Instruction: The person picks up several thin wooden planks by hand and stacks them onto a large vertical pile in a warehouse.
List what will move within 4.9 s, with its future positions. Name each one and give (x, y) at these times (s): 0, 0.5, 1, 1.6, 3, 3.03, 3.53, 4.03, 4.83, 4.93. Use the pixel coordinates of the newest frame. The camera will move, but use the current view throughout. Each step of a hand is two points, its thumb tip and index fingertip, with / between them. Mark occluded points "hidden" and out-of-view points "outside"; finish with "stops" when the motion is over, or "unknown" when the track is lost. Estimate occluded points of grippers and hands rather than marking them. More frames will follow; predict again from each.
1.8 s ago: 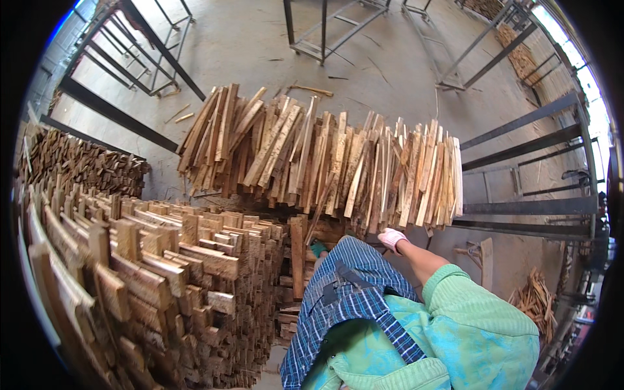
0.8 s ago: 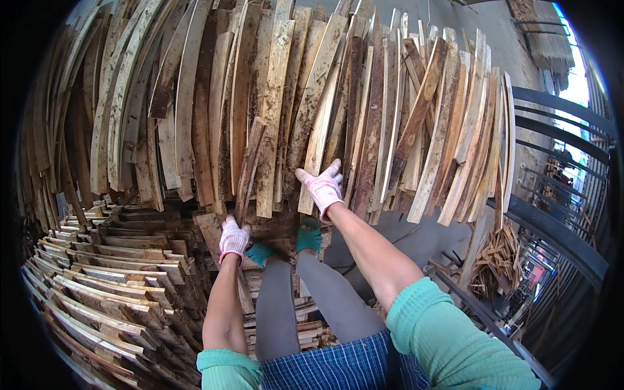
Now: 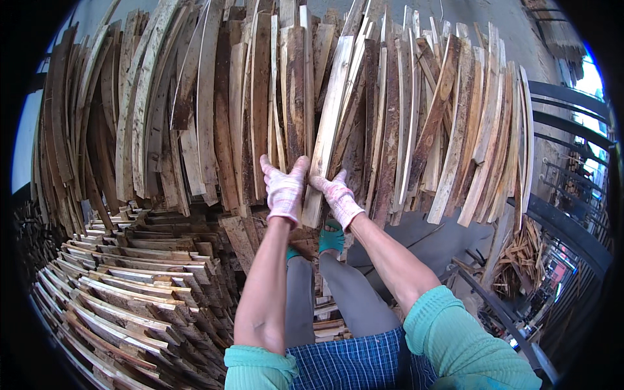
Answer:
small bundle of wooden planks: (312, 122) (340, 194) outside (333, 311) hidden hidden hidden hidden hidden hidden
left hand: (314, 163)/(268, 158) (350, 259)/(315, 228) (423, 389)/(390, 338) (318, 300)/(311, 279) unknown
right hand: (312, 177)/(344, 172) (362, 258)/(380, 226) (430, 378)/(438, 302) (333, 297)/(351, 231) unknown

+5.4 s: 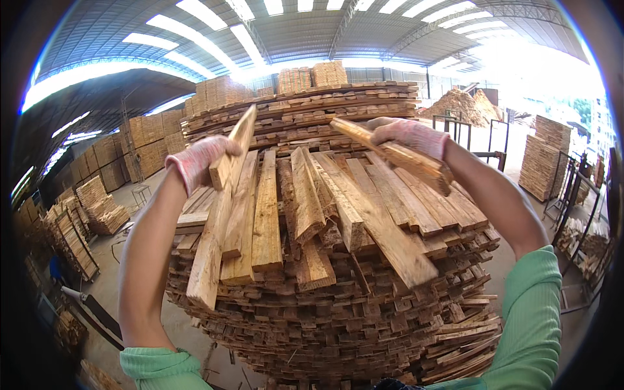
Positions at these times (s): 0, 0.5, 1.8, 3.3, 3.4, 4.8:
small bundle of wooden planks: (253, 210) (241, 201) (303, 208) (334, 197) (334, 195) (274, 215)
left hand: (245, 154)/(241, 155) (216, 151)/(215, 146) (332, 177)/(297, 164) (334, 174)/(319, 172) (335, 170)/(321, 172) (175, 197)/(177, 184)
right hand: (373, 141)/(369, 135) (468, 168)/(458, 149) (337, 189)/(337, 184) (312, 155)/(309, 163) (311, 152)/(310, 160) (216, 169)/(237, 162)

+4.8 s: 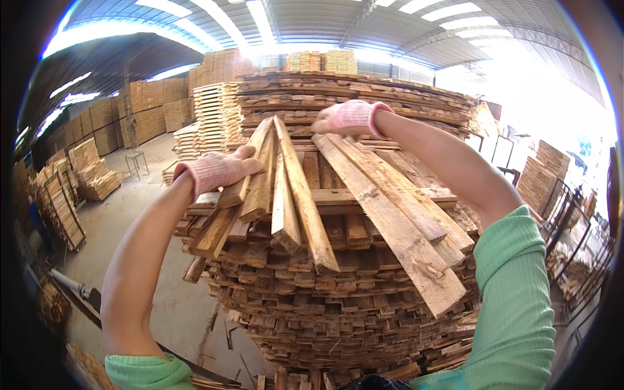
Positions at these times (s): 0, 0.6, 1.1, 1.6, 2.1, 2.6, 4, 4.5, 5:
small bundle of wooden planks: (375, 200) (359, 210) (353, 191) (348, 199) (307, 189) (303, 204) (294, 203) (491, 200) (486, 233)
pair of narrow wooden slats: hidden (398, 166) (313, 155) (441, 127) (412, 173) (411, 171) (393, 155) (391, 147) (391, 147)
left hand: (261, 165)/(248, 148) (380, 195)/(349, 172) (412, 111)/(401, 119) (379, 165)/(354, 135) (359, 173)/(337, 140) (361, 184)/(336, 157) (344, 165)/(329, 145) (489, 223)/(511, 201) (488, 242)/(506, 236)
right hand: (316, 139)/(328, 135) (371, 134)/(373, 139) (360, 98)/(355, 107) (451, 128)/(435, 93) (463, 189)/(447, 164) (455, 182)/(444, 161) (429, 151)/(411, 140) (506, 203)/(502, 191) (506, 234)/(512, 229)

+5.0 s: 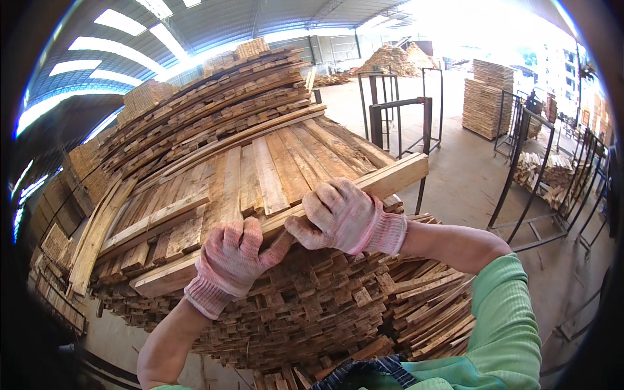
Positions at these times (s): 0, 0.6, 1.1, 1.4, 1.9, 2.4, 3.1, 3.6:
small bundle of wooden planks: (288, 224) (266, 192) (240, 197) (239, 198) (234, 202) hidden hidden hidden
left hand: (266, 244)/(290, 231) (248, 201)/(252, 173) (274, 192)/(266, 175) (269, 191)/(261, 172) (267, 272)/(252, 248) (332, 297)/(334, 280) (435, 365)/(446, 359) outside
right hand: (308, 222)/(290, 220) (294, 180)/(277, 158) (386, 126)/(379, 123) (389, 121)/(382, 116) (389, 200)/(400, 172) (423, 240)/(436, 225) outside outside

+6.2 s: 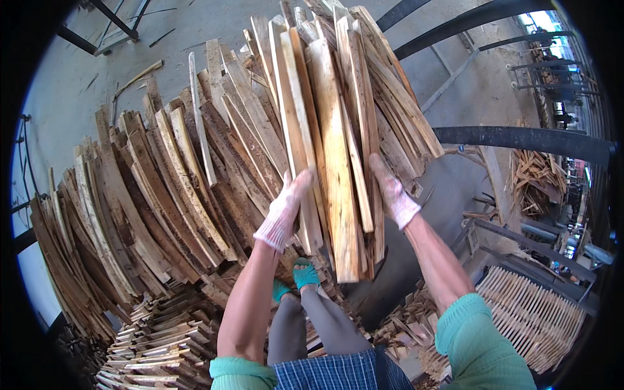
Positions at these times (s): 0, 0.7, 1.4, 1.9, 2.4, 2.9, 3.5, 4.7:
large bundle of wooden planks: (330, 156) (294, 247) (212, 347) hidden hidden hidden hidden hidden
left hand: (320, 174)/(304, 176) (286, 300)/(266, 286) outside unknown
right hand: (393, 173)/(380, 161) (355, 275)/(344, 252) (298, 382)/(279, 356) unknown

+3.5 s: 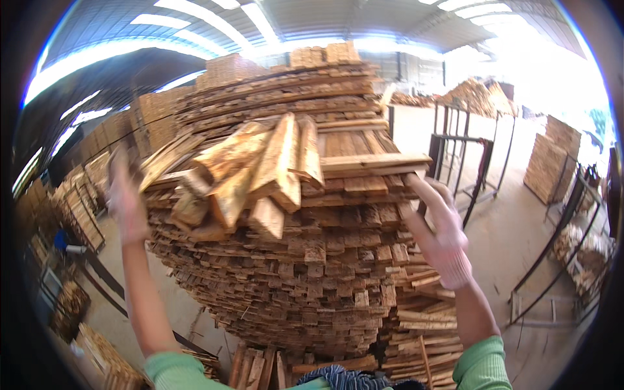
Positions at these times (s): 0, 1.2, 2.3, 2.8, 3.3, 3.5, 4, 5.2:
bundle of reddish and pale wooden planks: hidden (436, 376) (428, 370) (424, 373) (425, 373) (425, 369) (434, 377) (429, 375)
left hand: (141, 168)/(143, 156) (416, 368)/(424, 369) (386, 364)/(382, 362) (393, 350)/(380, 349) (397, 366)/(384, 365) (404, 352)/(391, 358) (410, 374)/(401, 383) (400, 383)/(386, 383)
right hand: (420, 213)/(425, 181) outside (440, 386)/outside outside (413, 389)/outside (411, 383)/outside outside outside

